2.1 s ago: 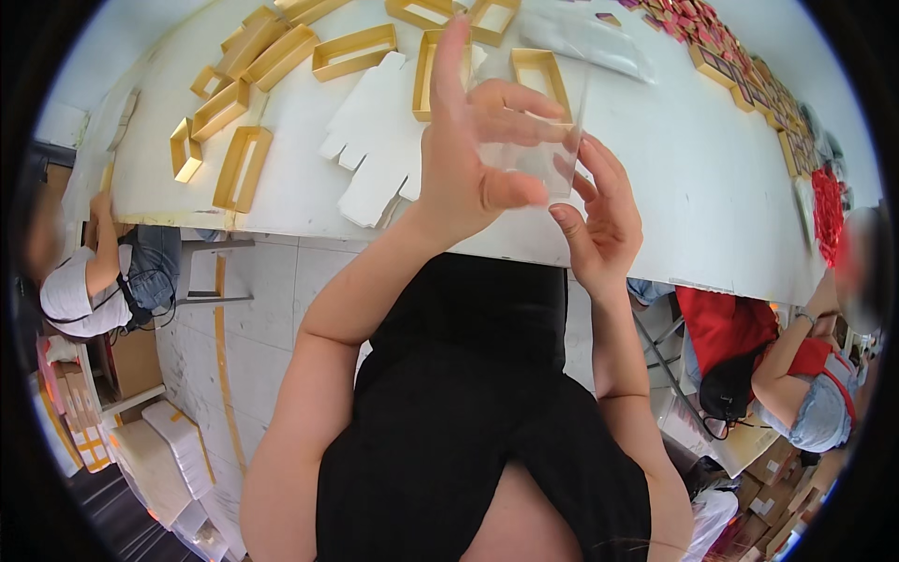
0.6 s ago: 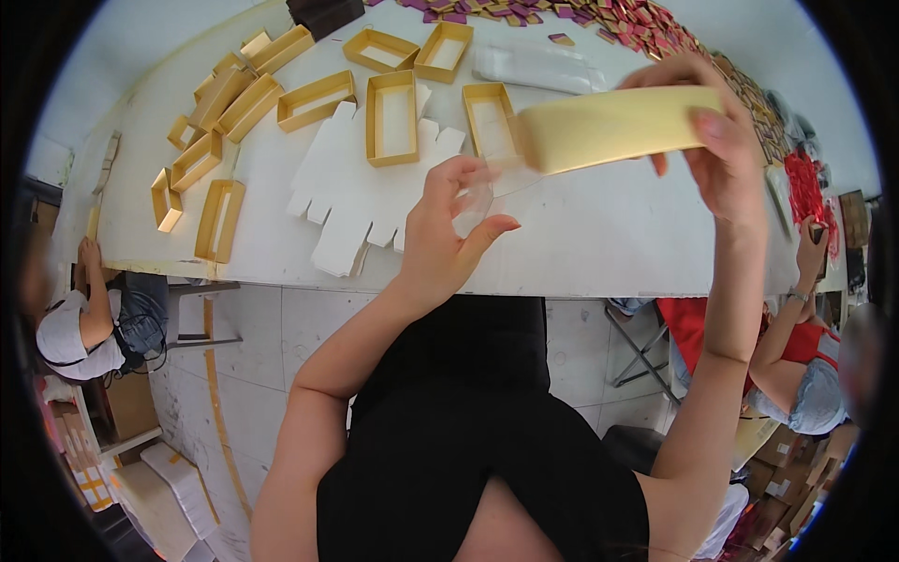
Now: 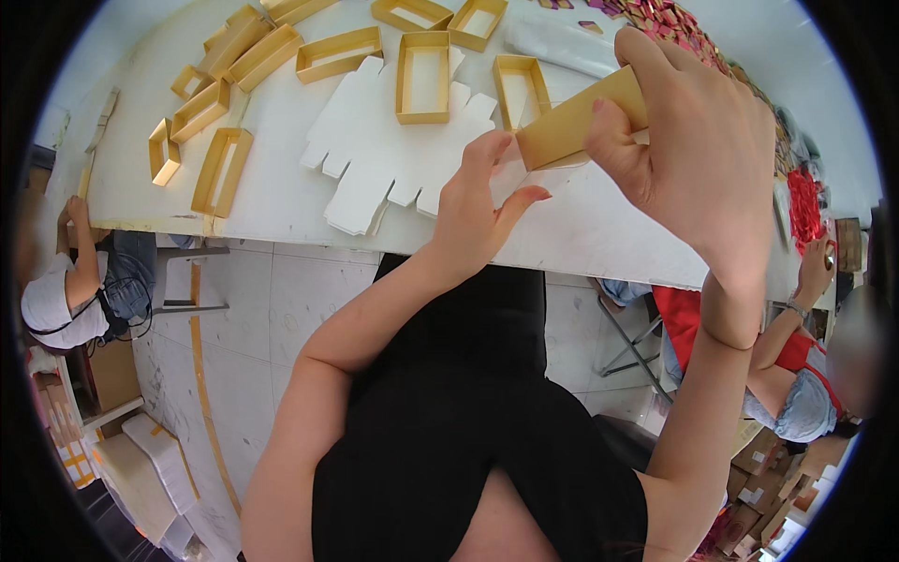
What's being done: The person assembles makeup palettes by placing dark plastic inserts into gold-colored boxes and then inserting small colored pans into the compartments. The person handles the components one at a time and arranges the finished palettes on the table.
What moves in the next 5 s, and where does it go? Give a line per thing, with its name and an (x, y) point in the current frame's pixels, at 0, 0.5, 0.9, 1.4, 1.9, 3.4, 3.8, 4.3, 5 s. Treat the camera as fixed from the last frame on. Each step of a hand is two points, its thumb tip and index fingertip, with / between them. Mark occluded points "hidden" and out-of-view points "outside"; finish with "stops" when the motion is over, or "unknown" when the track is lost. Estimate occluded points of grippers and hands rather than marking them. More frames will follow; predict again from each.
clear plastic sleeve: (514, 174) (511, 172) (555, 162) (564, 184) (545, 184) (757, 181) hidden hidden hidden
filled gold palette box: (583, 121) (561, 123) (543, 149) (559, 170) (541, 175) (757, 181) hidden hidden hidden
open gold box: (423, 77) (423, 77) (423, 77) (423, 77) (423, 77) (505, 103) (552, 156) (592, 181) (646, 161)
open gold box: (523, 93) (523, 93) (523, 93) (523, 93) (523, 93) (537, 96) (598, 155) (608, 139) (657, 130)
open gold box: (339, 55) (339, 55) (339, 55) (339, 55) (339, 55) (339, 55) (339, 55) (329, 63) (387, 26)
open gold box: (412, 13) (412, 13) (412, 13) (412, 13) (412, 13) (412, 13) (412, 13) (372, 28) outside
left hand: (545, 195)/(507, 136) (545, 198)/(499, 137) (536, 205)/(536, 165) (537, 202)/(547, 180) (535, 211)/(519, 147) (496, 165)/(496, 158) (511, 136)/(513, 129) (350, 35)/(355, 26) outside
right hand: (604, 105)/(631, 72) (571, 140)/(594, 62) (558, 220)/(570, 167) (662, 174)/(621, 147) (568, 193)/(555, 162) (549, 168)/(544, 146) (582, 210)/(582, 177) (623, 172)/(620, 152) (669, 157)/(663, 145)

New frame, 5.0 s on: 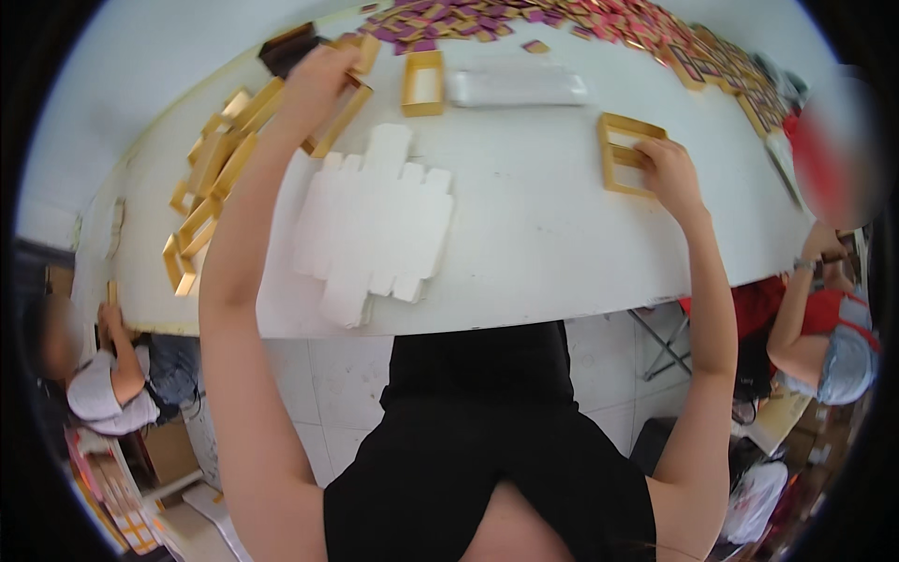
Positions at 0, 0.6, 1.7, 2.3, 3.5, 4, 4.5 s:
open gold box: (628, 171) (641, 193) (610, 111) stops
open gold box: (631, 136) (649, 153) hidden (556, 109) stops
open gold box: (339, 117) (585, 208) (546, 152) stops
open gold box: (358, 53) (543, 151) (537, 115) stops
open gold box: (423, 83) (423, 83) (558, 201) (551, 227) (544, 175) stops
open gold box: hidden hidden hidden (210, 136) (567, 205) stops
open gold box: hidden hidden hidden hidden (233, 156) (258, 134) (306, 98)
open gold box: (247, 166) (247, 166) (247, 166) (247, 166) (247, 166) (247, 166) (324, 146)
stack of flat clear sleeves: (520, 87) (520, 87) (520, 87) (520, 87) (530, 77) (393, 80) hidden
left hand: (352, 75)/(358, 65) (605, 181)/(605, 156) (513, 223)/(522, 206) (238, 150)/(203, 134) (487, 72)/(474, 73) (289, 93)/(279, 100) (297, 149)/(312, 128)
right hand: (650, 160)/(641, 149) (648, 184)/(633, 168) (589, 129)/(584, 110) (573, 262)/(557, 244) (565, 66)/(576, 76) (419, 49)/(428, 46) (367, 49)/(345, 14)

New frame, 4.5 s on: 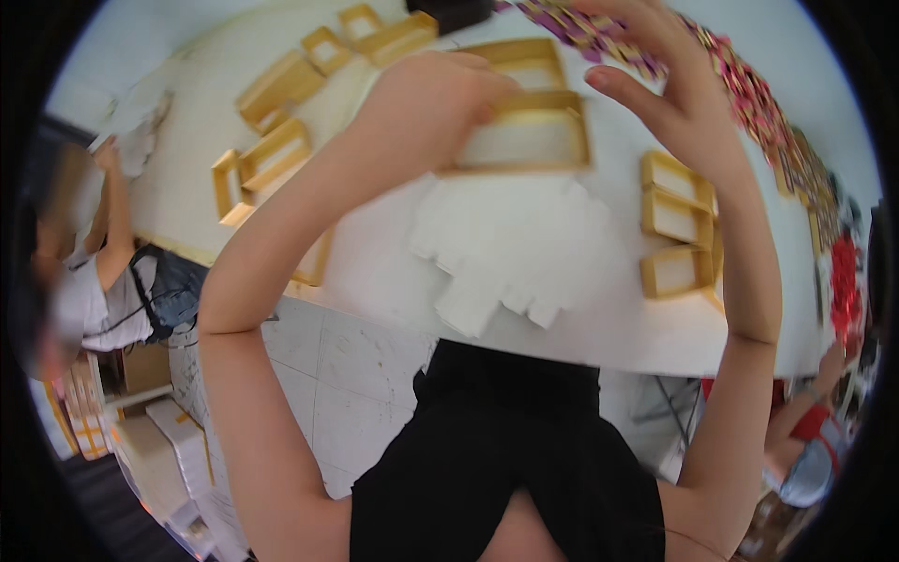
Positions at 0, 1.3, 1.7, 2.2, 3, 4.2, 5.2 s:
open gold box: (513, 67) (676, 237) stops
open gold box: (517, 133) (671, 288) stops
open gold box: (326, 51) (326, 51) (314, 38) outside (762, 238) (767, 224) (767, 224)
open gold box: (361, 22) (361, 22) (354, 21) outside (764, 201) (766, 193) (766, 193)
open gold box: (399, 38) (399, 38) (398, 38) (524, 62) (753, 317) hidden (732, 273)
open gold box: (278, 87) (278, 87) (278, 87) (278, 87) (278, 87) (639, 205) (755, 251)
open gold box: (275, 153) (275, 153) (275, 153) (275, 153) (275, 153) (275, 153) (289, 100)
open gold box: (232, 187) (232, 187) (232, 187) (232, 187) (232, 187) (232, 187) (240, 167)
open gold box: hidden hidden hidden hidden hidden (252, 130) (258, 94)
left hand: (466, 116)/(493, 100) (585, 144)/(588, 122) (363, 47)/(360, 38) (473, 40)/(452, 34) (711, 321)/(729, 322) (565, 180)/(580, 166) (265, 130)/(263, 104)
right hand: (611, 58)/(602, 6) (747, 263)/(761, 228) (675, 178)/(674, 130) (652, 134)/(659, 79) (762, 226)/(765, 213) (646, 268)/(656, 128) (759, 280)/(776, 242)

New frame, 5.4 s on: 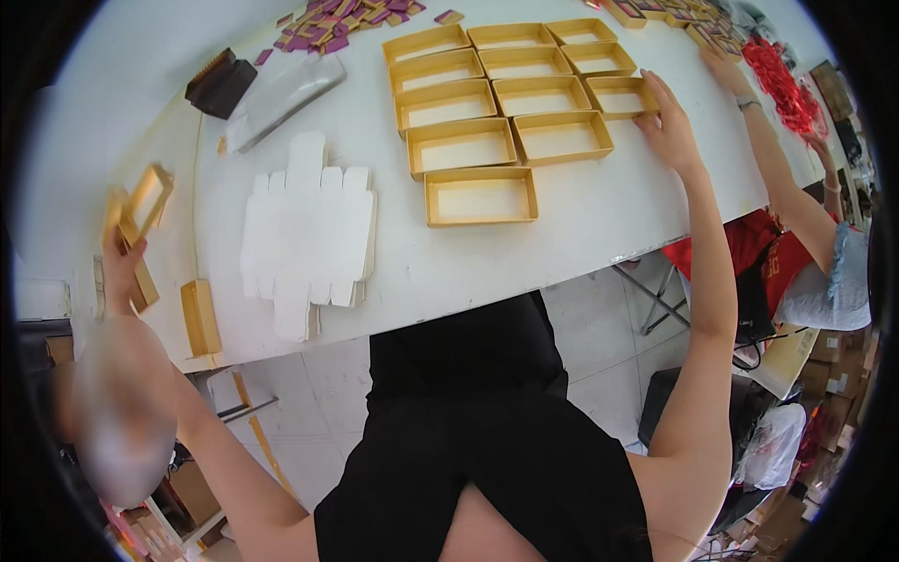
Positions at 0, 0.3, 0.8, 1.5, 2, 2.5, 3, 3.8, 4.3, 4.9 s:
open gold box: (146, 202) (434, 71) (614, 190) (649, 168) (664, 157) (655, 160) (638, 149) stops
open gold box: (142, 284) (527, 193) (658, 149) (631, 115) stops
open gold box: (117, 218) (402, 126) (490, 159) (560, 193) (562, 179) (564, 165) stops
open gold box: (199, 316) (199, 316) (199, 316) (199, 316) (199, 316) (170, 236) (314, 284) (550, 227) (561, 209) (561, 209)
open gold box: (154, 200) (154, 200) (154, 200) (154, 200) (154, 200) (154, 200) (323, 203) (624, 199) (641, 188) (641, 191)
left hand: (139, 247)/(126, 221) (413, 184)/(430, 114) (618, 254)/(613, 242) (624, 207)/(631, 206) (573, 192)/(567, 169) (186, 257)/(159, 226) (302, 280)/(297, 219) (537, 275)/(565, 221) (576, 254)/(594, 185) (222, 80)/(218, 81)
right hand: (642, 113)/(641, 66) (593, 216)/(599, 173) (667, 172)/(667, 158) (678, 198)/(674, 191) (685, 180)/(679, 152) (682, 179)/(678, 151) (495, 294)/(473, 268) (667, 217)/(665, 211) (672, 212)/(661, 190) (673, 139)/(656, 113)

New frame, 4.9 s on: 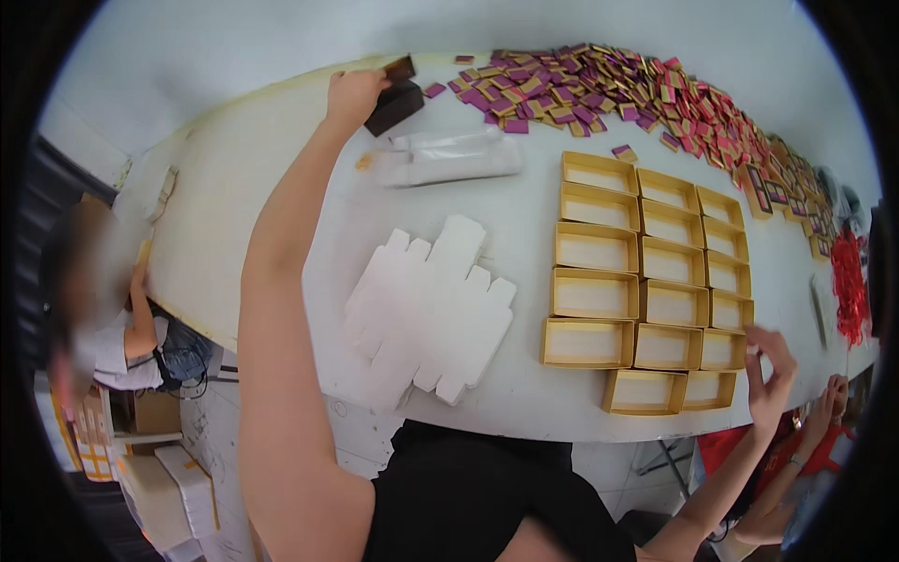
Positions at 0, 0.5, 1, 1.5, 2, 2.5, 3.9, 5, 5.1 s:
short stack of dark inserts: (393, 72) (611, 172) (694, 128) (717, 147) (725, 206) (731, 205) stops
dark plastic insert: hidden (715, 179) (719, 204) (718, 207) (731, 238) (719, 242) (727, 237) stops
left hand: (391, 90)/(386, 88) (613, 179)/(609, 172) (686, 123)/(677, 86) (711, 133)/(719, 142) (709, 221)/(717, 187) (689, 237)/(709, 217) (687, 230)/(693, 223) (709, 212)/(719, 186) (709, 212)/(720, 185)
right hand: (751, 358)/(751, 334) (708, 206)/(725, 155) (723, 224)/(712, 183) (738, 217)/(753, 164) (740, 254)/(739, 213) (727, 267)/(724, 223) (753, 233)/(750, 223) (740, 221)/(736, 189) (740, 221)/(736, 189)

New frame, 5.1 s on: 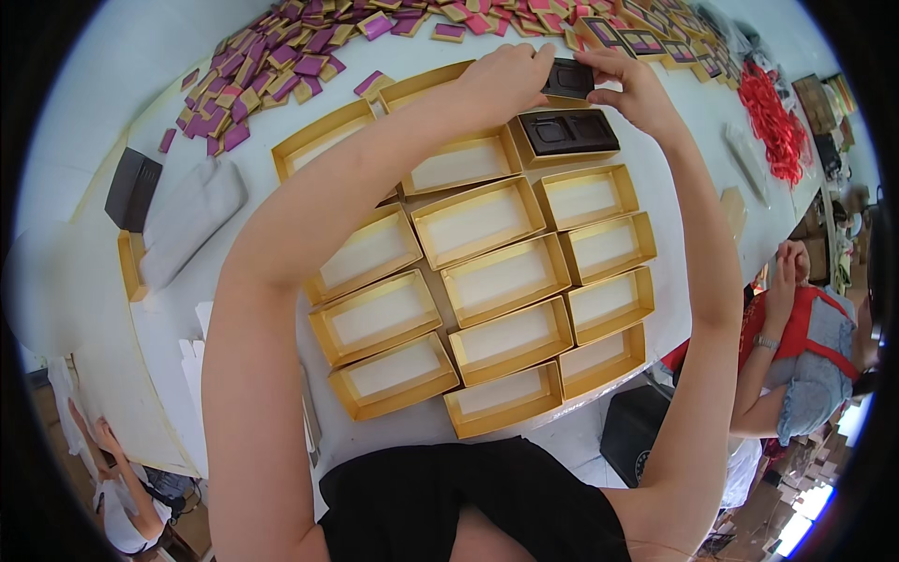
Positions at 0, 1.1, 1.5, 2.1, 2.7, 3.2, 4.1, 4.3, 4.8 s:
short stack of dark inserts: (566, 79) (529, 93) stops
tall stack of dark inserts: (133, 190) (125, 200) (70, 242) (92, 465) (103, 491) (99, 495) hidden (107, 483) (109, 498)
dark plastic insert: hidden hidden hidden (139, 285) (164, 333) (164, 333) hidden hidden hidden
dark plastic insert: hidden hidden hidden hidden (134, 233) (158, 233) hidden hidden hidden
dark plastic insert: hidden hidden hidden hidden hidden hidden (130, 307) (191, 352) (191, 352)
left hand: (542, 99)/(547, 59) (167, 170)/(134, 132) (187, 155)/(128, 73) (177, 325)/(65, 283) (161, 336)/(65, 310) (153, 334)/(59, 311) (149, 340)/(47, 303) (180, 332)/(64, 302) (168, 340)/(62, 284)
right hand: (595, 93)/(575, 55) (601, 72)/(587, 37) (404, 128)/(393, 42) (148, 324)/(171, 193) (128, 298)/(159, 167) (133, 289)/(180, 155) (139, 262)/(172, 168) (119, 315)/(144, 189) (114, 299)/(146, 186)

